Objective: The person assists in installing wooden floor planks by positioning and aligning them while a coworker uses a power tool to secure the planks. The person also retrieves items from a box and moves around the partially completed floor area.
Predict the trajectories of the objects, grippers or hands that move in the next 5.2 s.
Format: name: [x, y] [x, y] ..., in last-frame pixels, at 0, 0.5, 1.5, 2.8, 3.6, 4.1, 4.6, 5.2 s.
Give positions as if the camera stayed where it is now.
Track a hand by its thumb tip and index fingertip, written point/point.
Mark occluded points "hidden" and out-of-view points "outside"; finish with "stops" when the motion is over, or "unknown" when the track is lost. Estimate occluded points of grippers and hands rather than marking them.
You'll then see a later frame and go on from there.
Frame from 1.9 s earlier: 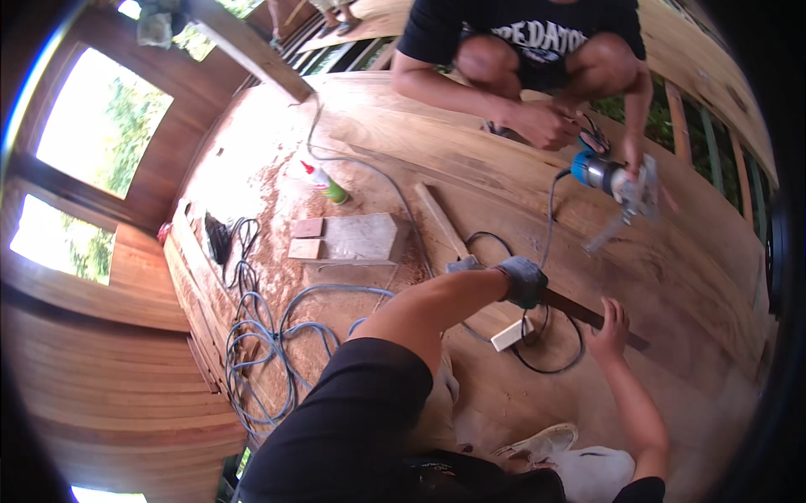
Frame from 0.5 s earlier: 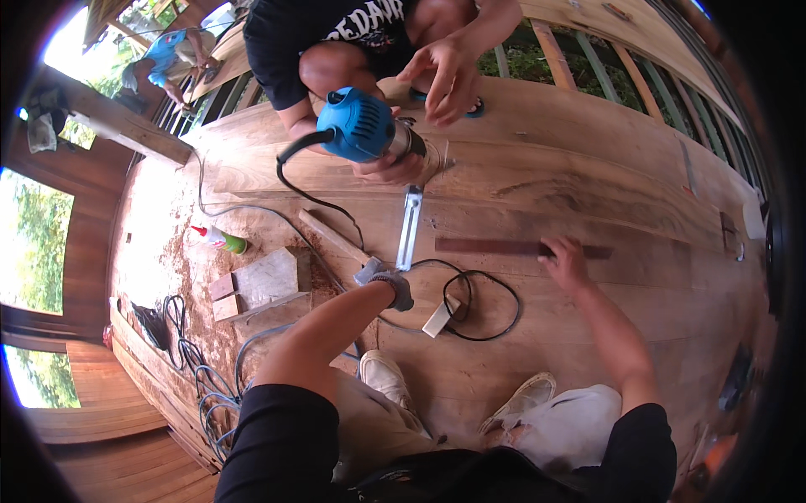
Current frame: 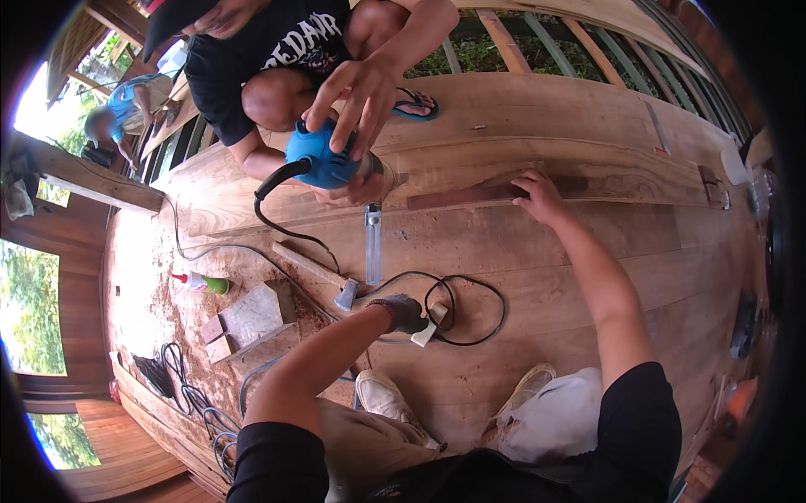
dark reddish wooden strip: [501, 191] [485, 195] [475, 195] [477, 194] [473, 192] [466, 191] [462, 190] [460, 190]
left hand: [427, 320]/[412, 320] [427, 318]/[411, 318] [425, 325]/[407, 326] [412, 322]/[399, 321] [414, 317]/[398, 320] [388, 337]/[372, 340] [370, 325]/[362, 313] [365, 321]/[356, 321]
right hand: [516, 200]/[514, 182] [495, 206]/[494, 186] [497, 203]/[494, 181] [510, 200]/[509, 185] [517, 196]/[511, 179] [521, 197]/[511, 178] [525, 202]/[516, 180] [535, 203]/[531, 181]

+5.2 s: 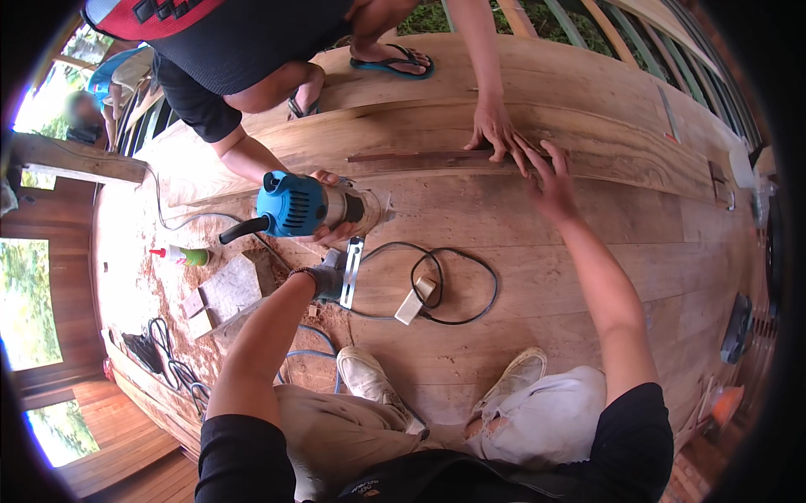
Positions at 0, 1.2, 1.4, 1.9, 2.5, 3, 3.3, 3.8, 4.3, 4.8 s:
dark reddish wooden strip: [453, 156] [516, 232] [516, 232] [518, 238] [521, 241] [532, 241] [544, 246] [569, 250] [560, 253] [560, 254]
left hand: [348, 294]/[339, 294] [330, 285]/[322, 289] [328, 281]/[321, 286] [336, 279]/[325, 287] [334, 280]/[331, 266] [338, 279]/[329, 278] [337, 279]/[335, 262] [329, 249]/[322, 256] [287, 274]/[284, 284] [301, 264]/[297, 279]
right hand: [536, 176]/[533, 151] [567, 235]/[574, 216] [572, 234]/[578, 213] [545, 239]/[539, 215] [553, 242]/[550, 221] [565, 244]/[563, 225] [578, 248]/[576, 227] [606, 256]/[601, 238] [575, 231]/[571, 218] [588, 248]/[589, 229]

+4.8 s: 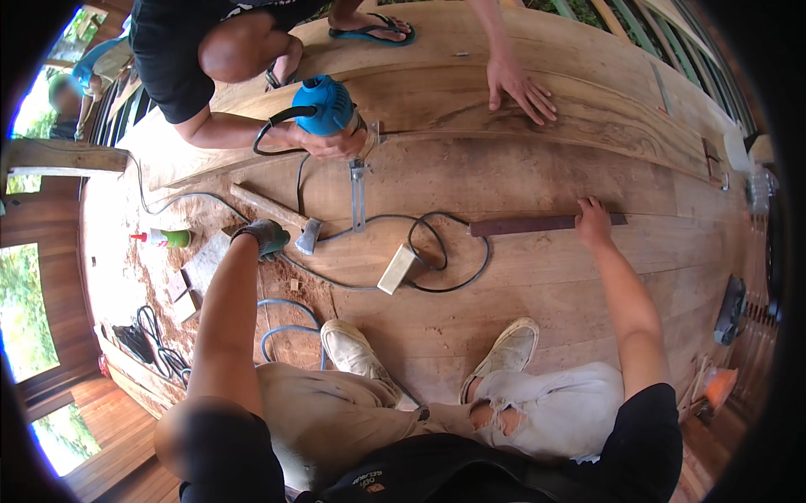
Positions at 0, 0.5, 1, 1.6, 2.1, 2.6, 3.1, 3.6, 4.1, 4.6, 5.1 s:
left hand: [283, 237]/[279, 252] [291, 227]/[283, 236] [305, 213]/[297, 221] [299, 218]/[293, 219] [298, 212]/[291, 223] [293, 222]/[290, 221] [288, 221]/[282, 229] [291, 222]/[284, 227] [295, 223]/[292, 224] [297, 213]/[292, 220] [292, 216]/[287, 222]
right hand: [581, 217]/[582, 198] [585, 226]/[583, 210] [593, 225]/[592, 209] [590, 224]/[586, 209] [586, 225]/[585, 209] [585, 226]/[585, 211] [582, 223]/[582, 212] [583, 222]/[584, 213] [589, 220]/[586, 211] [593, 211]/[590, 203] [603, 211]/[600, 202]

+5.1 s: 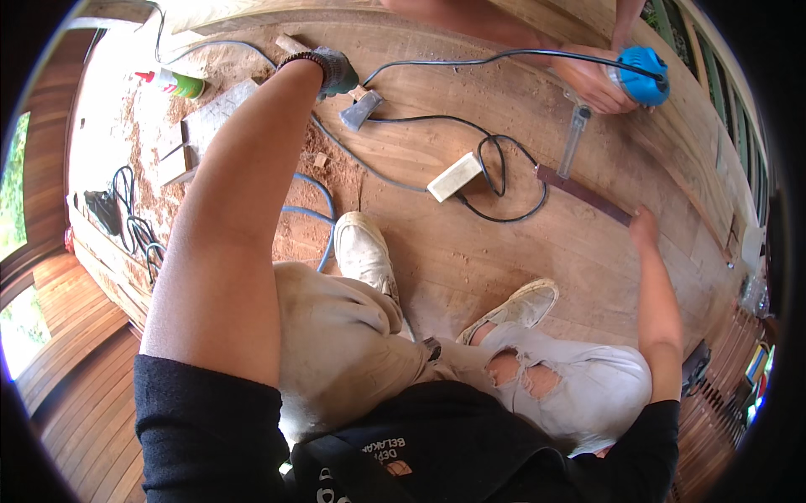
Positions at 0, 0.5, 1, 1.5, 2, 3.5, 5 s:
hatchet with wooden handle: [331, 73] [331, 73] [407, 85] [382, 69] [318, 123] [328, 114] [329, 104]
left hand: [344, 84]/[333, 90] [359, 71]/[346, 70] [417, 91]/[427, 87] [390, 82]/[391, 80] [327, 132]/[329, 128] [325, 108]/[317, 105] [436, 100]/[457, 73]
right hand: [638, 216]/[637, 207] [630, 255]/[628, 257] [618, 272]/[621, 269] [609, 272]/[611, 278] [607, 275]/[606, 284] [602, 262]/[598, 259] [602, 186]/[605, 176]

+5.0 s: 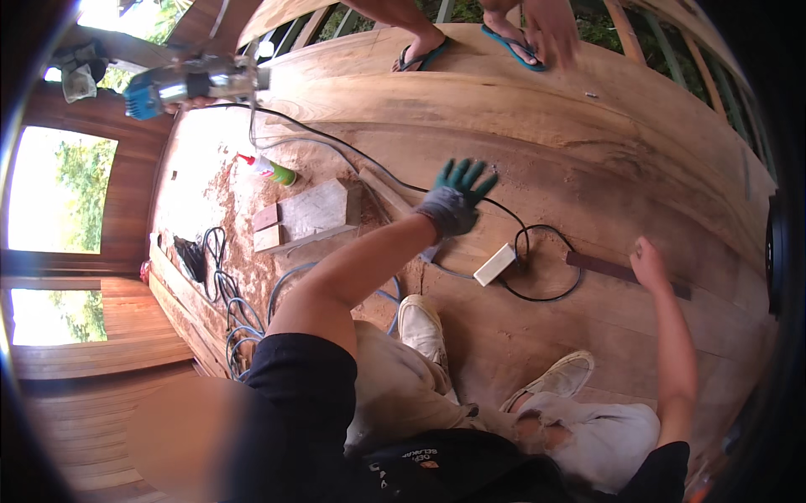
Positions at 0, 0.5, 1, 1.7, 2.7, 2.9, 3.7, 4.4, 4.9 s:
white and green glue bottle: [273, 171] [273, 171] [273, 171] [273, 171] [273, 171] [273, 171] [273, 171] [277, 168] [285, 197]
long wooden floor plank: [529, 111] [529, 111] [511, 115] [514, 113] [509, 126] [509, 127] [514, 106] stops
left hand: [479, 202]/[493, 178] [446, 192]/[448, 179] [539, 194]/[532, 189] [521, 198]/[512, 194] [509, 218]/[503, 213] [505, 214]/[500, 210] [287, 172]/[263, 187] [300, 164]/[282, 172] [310, 199]/[295, 205]
right hand: [635, 257]/[639, 247] [643, 184]/[630, 148] [651, 177]/[633, 142] [659, 153]/[631, 124] [648, 203]/[642, 160] [646, 204]/[642, 161] [660, 270]/[659, 234] [659, 284]/[662, 252] [654, 261]/[654, 230]

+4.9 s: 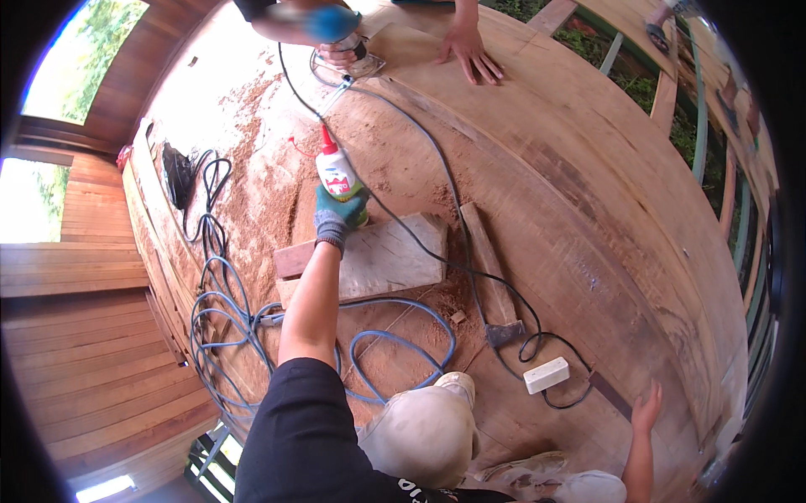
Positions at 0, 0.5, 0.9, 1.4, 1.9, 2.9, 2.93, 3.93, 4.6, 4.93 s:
white and green glue bottle: [339, 180] [347, 200] [318, 235] [289, 281] [303, 300] stops
grey wooden box: [378, 255] [381, 283] [375, 296] [358, 308] [395, 353] stops
left hand: [366, 190]/[338, 183] [366, 215]/[339, 208] [339, 246]/[313, 245] [303, 279]/[275, 291] [529, 312]/[532, 305] [580, 398]/[574, 386] [579, 398]/[573, 386] [579, 392]/[573, 380] [579, 387]/[573, 376] [578, 380]/[573, 369]
right hand: [641, 401]/[655, 380] [638, 363]/[645, 342] [638, 369]/[644, 349] [630, 371]/[634, 353] [628, 372]/[634, 356] [631, 381]/[636, 367] [630, 381]/[636, 368] [643, 370]/[651, 358] stops

